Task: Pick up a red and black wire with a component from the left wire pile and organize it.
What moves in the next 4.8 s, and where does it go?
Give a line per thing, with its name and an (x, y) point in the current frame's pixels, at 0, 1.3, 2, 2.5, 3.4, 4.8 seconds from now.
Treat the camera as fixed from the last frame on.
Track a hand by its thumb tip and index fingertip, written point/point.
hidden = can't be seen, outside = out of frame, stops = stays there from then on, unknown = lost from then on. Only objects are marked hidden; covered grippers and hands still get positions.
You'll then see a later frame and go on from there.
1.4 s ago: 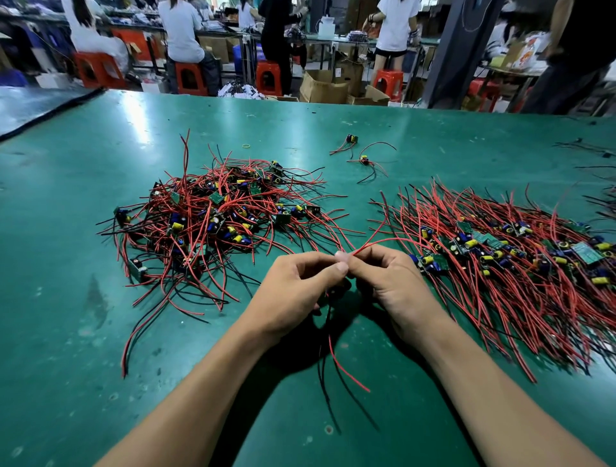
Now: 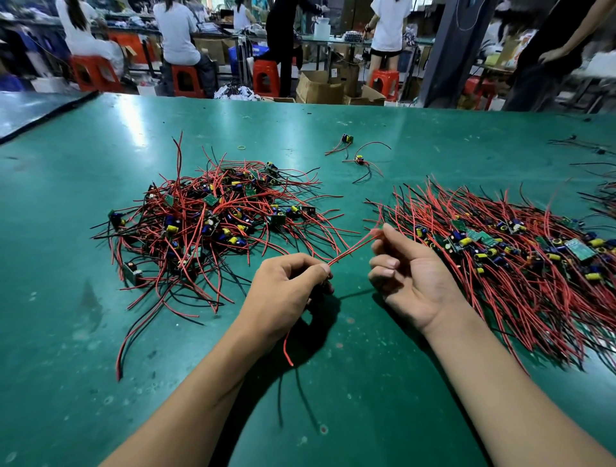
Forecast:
small circuit board with red and black wires: (318, 287) (318, 292) (318, 291) (313, 285) (316, 293) (306, 258)
left hand: (326, 267)/(331, 281) (328, 275)/(332, 286) (330, 277)/(333, 288) (323, 266)/(327, 278) (329, 275)/(335, 287) (308, 235)/(298, 239)
right hand: (380, 229)/(373, 236) (379, 231)/(367, 233) (385, 229)/(393, 246) (414, 205)/(367, 227) (377, 233)/(371, 236) (297, 290)/(319, 288)

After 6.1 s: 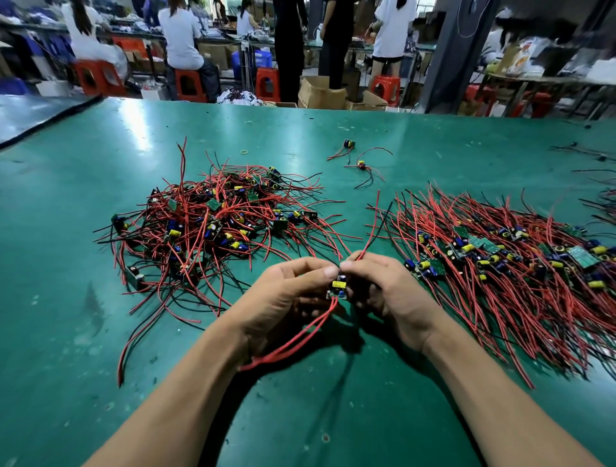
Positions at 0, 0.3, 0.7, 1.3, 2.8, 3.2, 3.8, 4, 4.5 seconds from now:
small circuit board with red and black wires: (338, 287) (344, 289) (334, 292) (332, 304) (335, 303) (331, 305) (337, 309) (334, 310) (333, 282)
left hand: (337, 275)/(340, 274) (343, 284)/(343, 278) (342, 276)/(346, 284) (347, 289)/(345, 298) (345, 285)/(347, 293) (343, 288)/(347, 294) (349, 291)/(354, 299) (347, 295)/(352, 303) (320, 246)/(335, 263)
right hand: (335, 265)/(341, 277) (342, 258)/(341, 271) (336, 259)/(332, 270) (365, 242)/(355, 252) (357, 249)/(344, 253) (370, 241)/(359, 254) (399, 224)/(384, 236) (411, 223)/(398, 235) (413, 221)/(389, 238)

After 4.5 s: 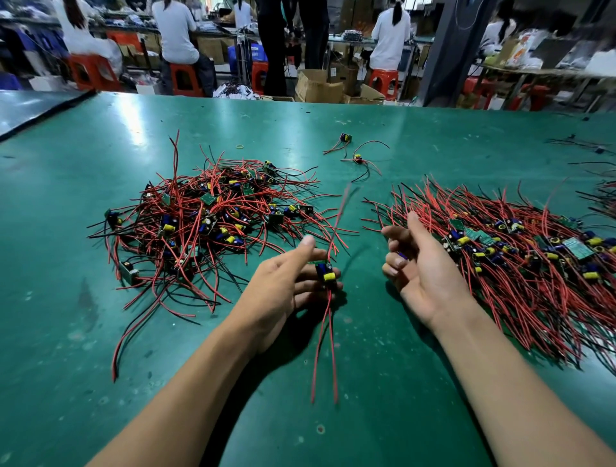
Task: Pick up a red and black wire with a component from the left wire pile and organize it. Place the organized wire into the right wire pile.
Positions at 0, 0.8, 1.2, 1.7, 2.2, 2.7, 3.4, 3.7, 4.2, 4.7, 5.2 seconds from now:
small circuit board with red and black wires: (326, 274) (384, 244) (404, 259) stops
small circuit board with red and black wires: (306, 209) (306, 209) (306, 209) (306, 209) (306, 209) (302, 243) (360, 274) (355, 283) (337, 247) (334, 252) (330, 252)
left hand: (313, 238)/(330, 256) (292, 228)/(329, 252) (301, 235)/(328, 257) (307, 241)/(328, 258) (306, 247)/(323, 260) (300, 241)/(315, 257) (323, 281)/(332, 250) (349, 285)/(356, 278) (320, 252)/(332, 258) (334, 266)/(337, 255) (324, 267)/(326, 257)
right hand: (408, 213)/(384, 231) (376, 244)/(379, 231) (331, 269)/(333, 266) (342, 267)/(348, 252) (322, 243)/(331, 245) (328, 262)/(331, 274) (394, 222)/(399, 238) (385, 217)/(377, 232) (333, 264)/(334, 241) (333, 247)/(332, 276) (335, 247)/(328, 277)

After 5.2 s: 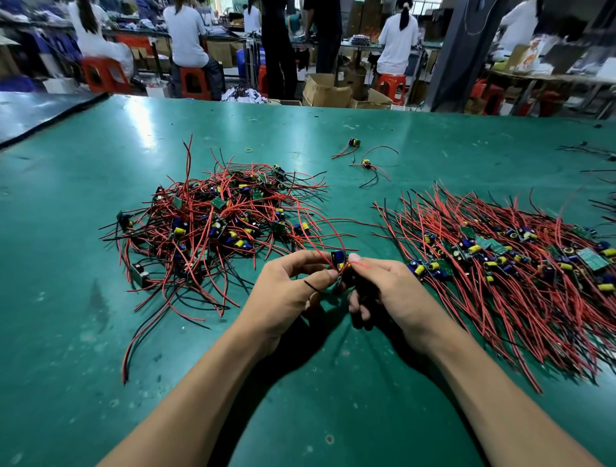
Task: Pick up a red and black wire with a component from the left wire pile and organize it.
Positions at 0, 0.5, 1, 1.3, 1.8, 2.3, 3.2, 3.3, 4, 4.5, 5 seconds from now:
small circuit board with red and black wires: (340, 259) (339, 260) (342, 261) (340, 258) (337, 262) (361, 261) (342, 291) (347, 284) (350, 280) (345, 289) (338, 293)
left hand: (334, 274)/(336, 264) (330, 270)/(336, 269) (337, 268)/(338, 267) (339, 268)/(343, 267) (332, 267)/(332, 256) (344, 295)/(348, 266) (328, 263)/(331, 270) (330, 263)/(332, 268) (360, 298)/(351, 270) (348, 275)/(352, 274) (342, 279)/(351, 283)
right hand: (346, 255)/(338, 285) (339, 265)/(335, 281) (338, 268)/(336, 283) (339, 266)/(337, 283) (336, 272)/(330, 284) (344, 249)/(330, 286) (340, 276)/(336, 270) (343, 270)/(345, 273) (348, 255)/(349, 259) (345, 253)/(351, 270) (340, 267)/(346, 272)

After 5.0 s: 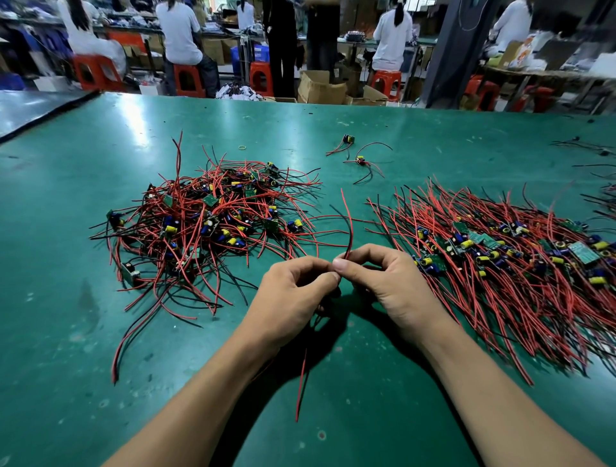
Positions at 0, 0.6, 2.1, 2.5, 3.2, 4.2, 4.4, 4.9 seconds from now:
small circuit board with red and black wires: (329, 289) (323, 296) (325, 297) (317, 302) (313, 296) (321, 299) (320, 297) (309, 282)
left hand: (334, 274)/(343, 279) (327, 278)/(334, 287) (338, 275)/(340, 289) (332, 272)/(334, 286) (327, 270)/(329, 284) (334, 275)/(335, 289) (333, 269)/(336, 283) (304, 225)/(324, 234)
right hand: (332, 263)/(338, 267) (362, 241)/(374, 241) (386, 229)/(388, 234) (384, 235)/(384, 242) (387, 229)/(388, 240) (392, 231)/(385, 236) (380, 228)/(372, 241) (316, 289)/(308, 267)

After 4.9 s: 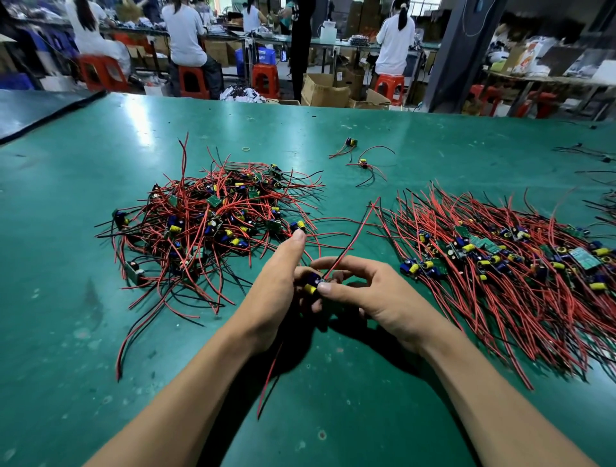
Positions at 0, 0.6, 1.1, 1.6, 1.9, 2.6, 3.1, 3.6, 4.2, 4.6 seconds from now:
small circuit board with red and black wires: (312, 283) (314, 281) (370, 226) (321, 268) (333, 290) (331, 295) (332, 300) (327, 302) stops
left hand: (307, 227)/(327, 236) (303, 227)/(329, 237) (321, 239)/(336, 256) (322, 255)/(323, 258) (336, 273)/(345, 274) (342, 279)/(352, 286) (344, 288)/(350, 296) (342, 288)/(346, 296) (340, 288)/(345, 298) (342, 291)/(348, 301)
right hand: (318, 290)/(311, 268) (318, 288)/(316, 271) (356, 241)/(377, 231) (332, 268)/(328, 258) (329, 258)/(320, 258) (338, 260)/(344, 263) (380, 233)/(398, 242) (392, 224)/(391, 241) (368, 238)/(362, 248) (399, 227)/(391, 241)

